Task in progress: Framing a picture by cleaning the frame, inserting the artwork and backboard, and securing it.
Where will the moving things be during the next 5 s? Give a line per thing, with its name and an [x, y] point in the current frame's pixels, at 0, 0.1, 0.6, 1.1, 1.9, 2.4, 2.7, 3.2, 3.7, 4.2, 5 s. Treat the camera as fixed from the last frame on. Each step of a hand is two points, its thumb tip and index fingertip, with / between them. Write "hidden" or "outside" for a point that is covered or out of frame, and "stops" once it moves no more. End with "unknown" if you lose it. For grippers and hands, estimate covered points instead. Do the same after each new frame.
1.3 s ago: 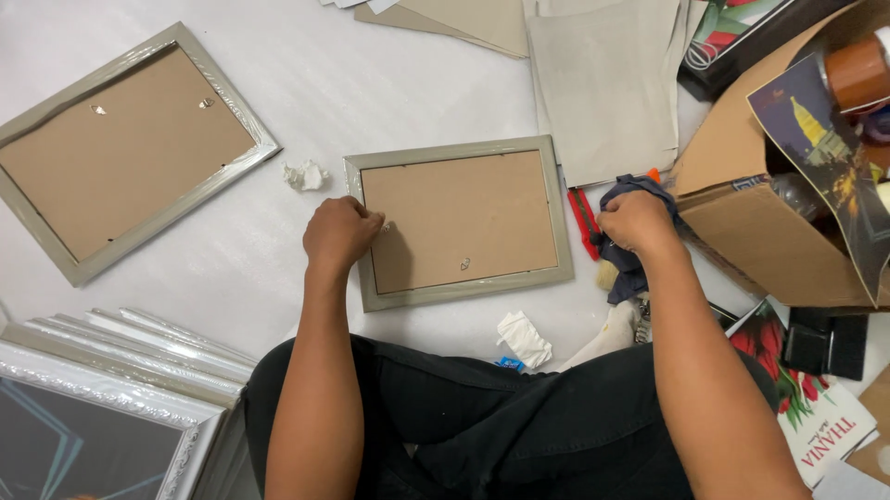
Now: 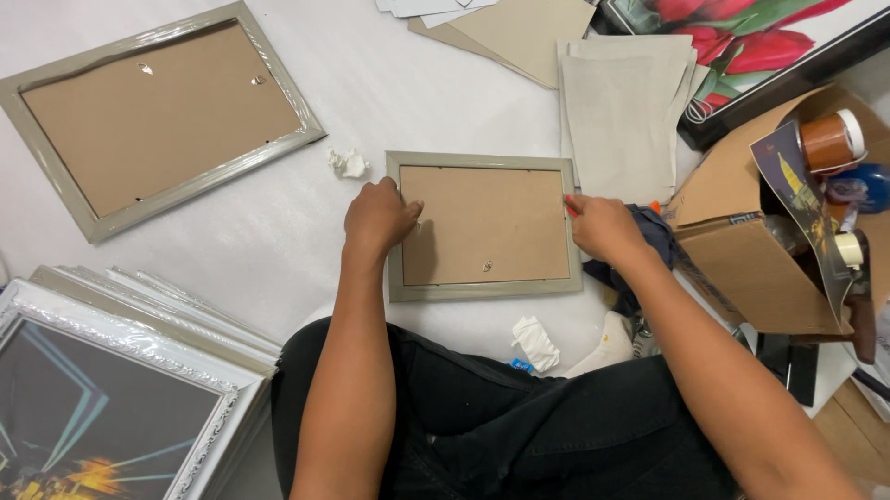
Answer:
red utility knife: [573, 208] [574, 227] [523, 246] [408, 190] [490, 284] [580, 261] [475, 180] [499, 169] [603, 217] [609, 296] [609, 296]
left hand: [416, 208]/[392, 197] [415, 209]/[392, 199] [397, 207]/[385, 198] [392, 211]/[386, 204] [402, 229]/[380, 202] [404, 232]/[381, 202] [421, 237]/[384, 205] [419, 229]/[381, 208] [417, 219]/[378, 206] [408, 220]/[394, 218] [410, 220]/[410, 222]
right hand: [582, 220]/[569, 201] [584, 238]/[571, 219] [523, 266]/[508, 234] [417, 207]/[407, 186] [525, 288]/[486, 286] [620, 273]/[580, 264] [508, 189]/[476, 181] [521, 175]/[494, 174] [611, 236]/[604, 208] [581, 248]/[581, 236] [568, 240]/[564, 233]

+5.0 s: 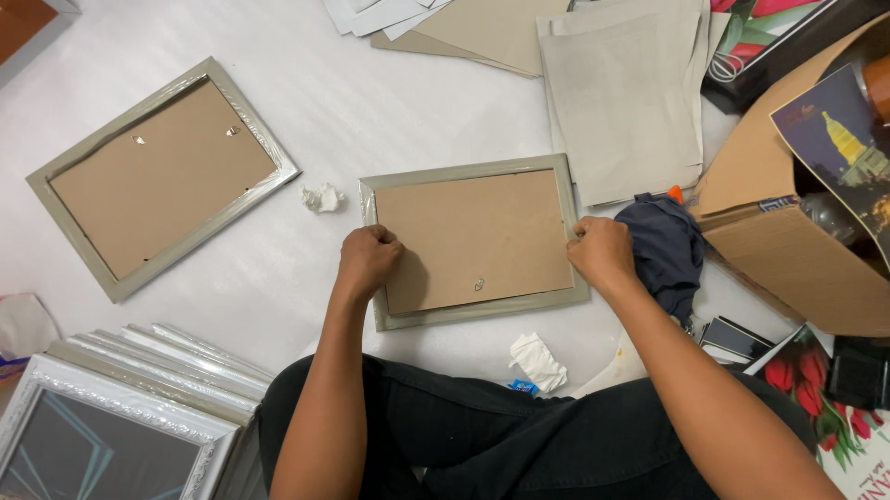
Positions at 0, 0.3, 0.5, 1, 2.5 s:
brown backboard with metal hangers: [473, 239] [472, 241] [475, 235] [456, 183] [394, 66]
left hand: [392, 250]/[396, 250] [395, 249]/[397, 249] [404, 233]/[391, 234] [326, 195]/[331, 180] [384, 146]/[332, 148]
right hand: [577, 244]/[574, 236] [577, 246]/[575, 236] [576, 246]/[576, 236] [587, 169]/[563, 198] [554, 152]/[533, 161]

